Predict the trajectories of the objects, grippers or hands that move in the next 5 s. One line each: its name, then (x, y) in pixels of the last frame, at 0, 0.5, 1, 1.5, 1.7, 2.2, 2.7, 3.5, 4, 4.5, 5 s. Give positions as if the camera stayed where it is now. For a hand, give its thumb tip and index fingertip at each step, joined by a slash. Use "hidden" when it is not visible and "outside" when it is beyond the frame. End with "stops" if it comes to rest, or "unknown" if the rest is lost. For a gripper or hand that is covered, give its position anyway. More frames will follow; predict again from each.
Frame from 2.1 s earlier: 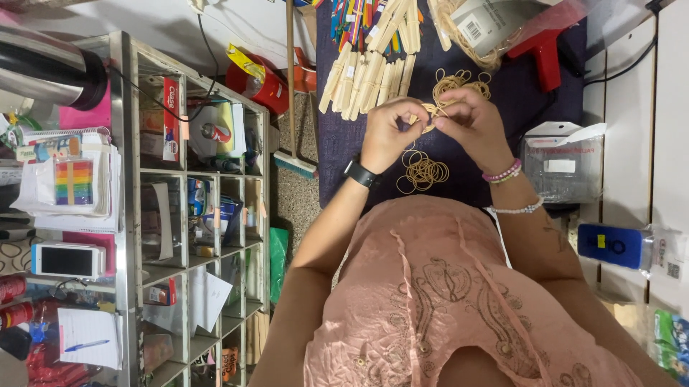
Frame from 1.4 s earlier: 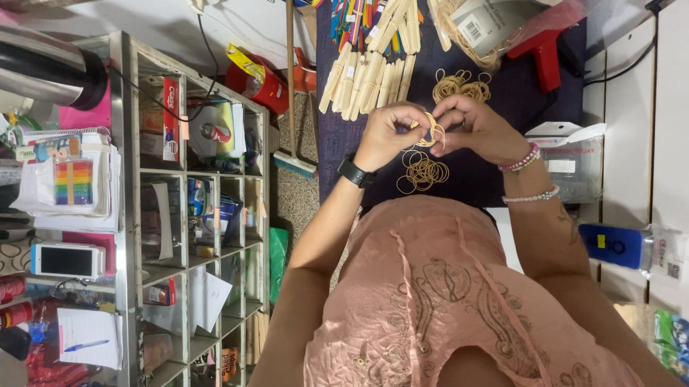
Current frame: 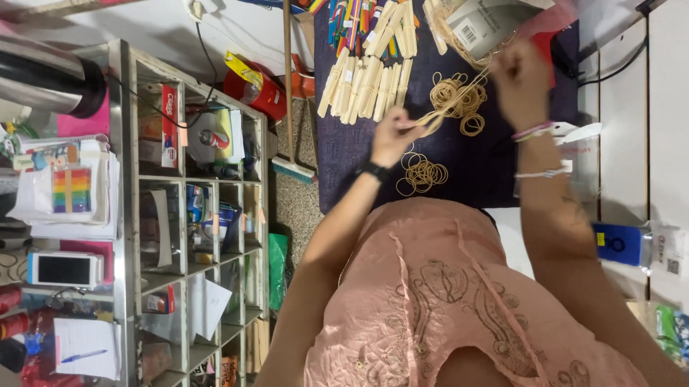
bundle of tan rubber bands: (434, 119) (455, 100) hidden hidden hidden hidden hidden hidden hidden hidden hidden
bundle of tan rubber bands: hidden hidden (410, 148) (416, 154) (419, 155) (415, 135) (415, 127) (425, 96) (419, 103) (431, 90) (431, 96)
left hand: (425, 127)/(408, 129) (419, 131)/(421, 123) (403, 139)/(401, 137) (418, 160)/(421, 152) (419, 158)/(419, 155) (415, 132)/(415, 129) (416, 119)/(410, 114) (392, 161)/(392, 167) (409, 96)/(407, 92) (426, 162)/(416, 159) (399, 111)/(399, 115)
right hand: (494, 59)/(508, 69) (491, 105)/(489, 94) (422, 155)/(424, 148) (423, 154)/(428, 144) (423, 146)/(430, 138) (419, 132)/(418, 122) (419, 126)/(419, 116) (474, 75)/(430, 68) (419, 104)/(416, 91) (433, 84)/(426, 73) (436, 85)/(427, 82)

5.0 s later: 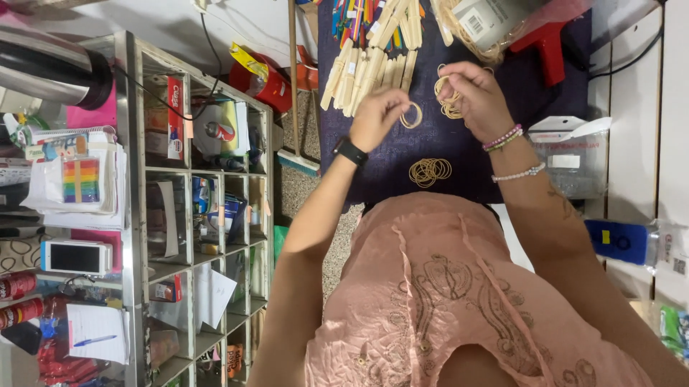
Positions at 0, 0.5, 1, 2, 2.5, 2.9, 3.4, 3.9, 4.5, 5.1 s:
bundle of tan rubber bands: (442, 88) (427, 86) (449, 75) (472, 76) (455, 81) (449, 86) (449, 87) (452, 84) (464, 88) (438, 98)
left hand: (408, 104)/(408, 108) (416, 78)/(415, 83) (436, 141)/(438, 145) (427, 108)/(427, 110) (417, 87)/(420, 80) (418, 79)/(424, 76) (420, 80)/(426, 79) (435, 138)/(435, 137) (445, 164)/(442, 163) (425, 103)/(427, 99)
right hand: (448, 77)/(438, 74) (428, 84)/(421, 68) (450, 66)/(448, 58) (472, 61)/(466, 54) (429, 92)/(431, 81) (423, 95)/(424, 78) (420, 97)/(424, 82) (455, 73)/(449, 72) (467, 79)/(459, 80) (431, 101)/(425, 80)

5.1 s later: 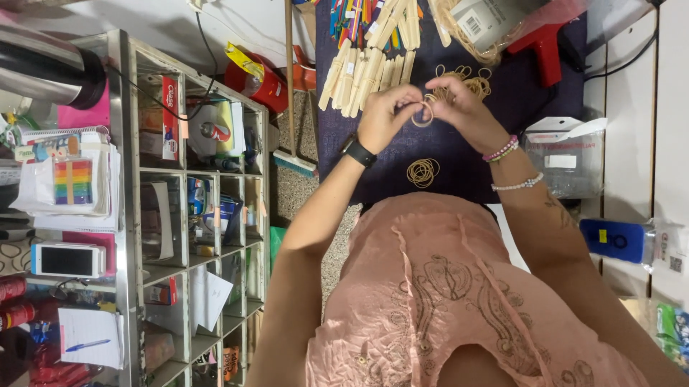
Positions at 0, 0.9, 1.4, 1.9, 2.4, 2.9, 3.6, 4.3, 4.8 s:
bundle of tan rubber bands: (436, 100) (426, 93) (417, 97) (406, 98) (407, 97) (412, 94) (424, 96) (431, 101) (428, 100)
left hand: (423, 105)/(425, 100) (414, 85)/(422, 75) (415, 86)/(427, 78) (415, 85)/(423, 77) (417, 82)/(423, 73) (419, 82)/(426, 72) (423, 92)/(431, 82) (419, 101)/(426, 97) (426, 104)/(426, 101)
right hand: (429, 103)/(423, 82) (448, 78)/(437, 73) (425, 101)/(430, 85) (423, 107)/(429, 87) (425, 100)/(430, 99) (439, 86)/(439, 81) (420, 99)/(425, 92) (434, 107)/(432, 99) (436, 96)/(435, 91)

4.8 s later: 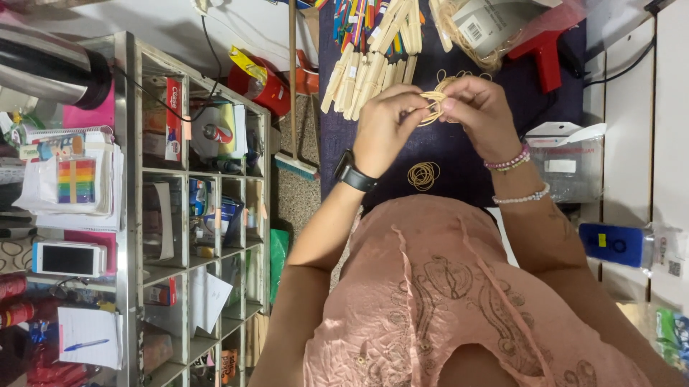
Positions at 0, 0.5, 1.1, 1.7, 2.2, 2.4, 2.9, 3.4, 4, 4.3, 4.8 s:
bundle of tan rubber bands: (432, 106) (426, 116) (419, 116) (414, 109) (423, 102) (422, 100) (435, 100) (406, 98) (451, 99) (465, 94) (463, 88)
left hand: (430, 110)/(430, 107) (427, 116)/(428, 118) (412, 109)/(419, 107) (414, 107)/(415, 108) (420, 103)/(418, 104) (423, 107)/(423, 103) (431, 111)/(438, 104) (394, 102)/(402, 94) (437, 103)/(439, 98) (462, 107)/(466, 99) (429, 163)/(431, 150)
right hand: (439, 103)/(438, 98) (437, 105)/(435, 91) (431, 127)/(423, 118) (444, 119)/(446, 129) (430, 125)/(433, 118) (428, 123)/(429, 117) (435, 110)/(433, 107) (496, 92)/(513, 83) (532, 82)/(544, 78) (487, 91)/(489, 88) (469, 117)/(467, 106)

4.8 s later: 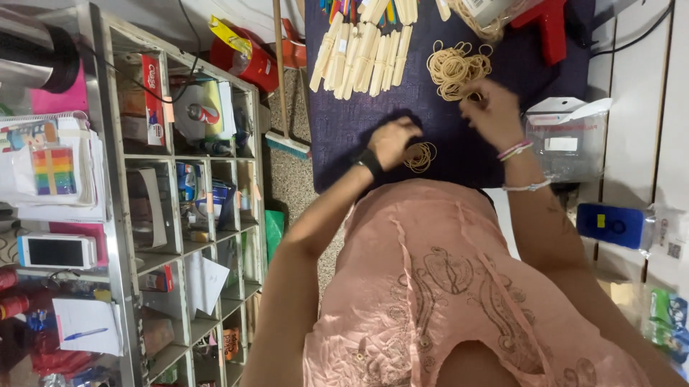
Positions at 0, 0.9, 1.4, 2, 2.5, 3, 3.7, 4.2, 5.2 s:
bundle of tan rubber bands: hidden hidden (431, 91) (439, 87) (440, 87) (435, 85) (436, 85) (430, 94) (450, 72)
small pile of loose rubber bands: (419, 157) (410, 126) (409, 131) stops
left hand: (420, 151)/(423, 137) (407, 112)/(409, 113) (396, 107)/(399, 101) (406, 107)/(402, 111) (401, 106)/(399, 113) (403, 125)/(398, 119) (394, 95)/(396, 90) (401, 93)/(404, 87) (389, 97)/(384, 87)
right hand: (462, 103)/(461, 91) (424, 118)/(420, 103) (432, 78)/(426, 77) (435, 77)/(431, 67) (436, 76)/(429, 73) (436, 73)/(426, 68) (421, 88)/(417, 78) (411, 105)/(410, 90) (435, 73)/(434, 71)

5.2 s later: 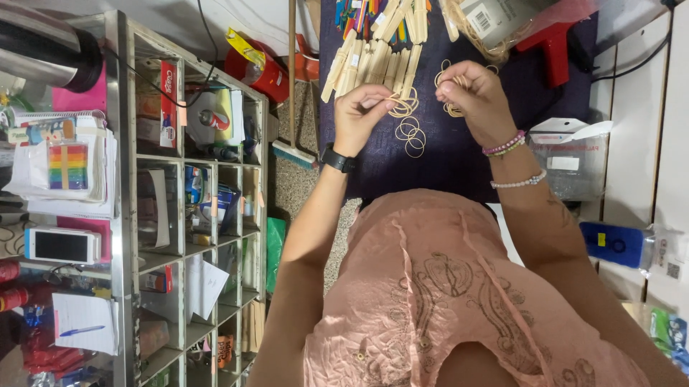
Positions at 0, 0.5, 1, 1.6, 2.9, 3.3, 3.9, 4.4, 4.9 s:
bundle of tan rubber bands: (454, 83) (449, 82) (428, 101) (422, 100) (416, 96) (440, 91) (456, 100) (467, 98) (471, 97)
left hand: (396, 104)/(392, 94) (408, 115)/(404, 101) (408, 108)/(403, 96) (400, 95)/(396, 85) (412, 88)/(411, 81) (406, 101)/(407, 92) (400, 122)/(400, 120) (407, 109)/(406, 109) (403, 124)/(404, 121)
right hand: (440, 84)/(439, 81) (428, 83)/(431, 82) (430, 82)/(414, 85) (428, 87)/(421, 79) (423, 82)/(413, 76) (445, 78)/(436, 71) (458, 83)/(451, 78) (470, 83)/(464, 76) (472, 80)/(466, 74)

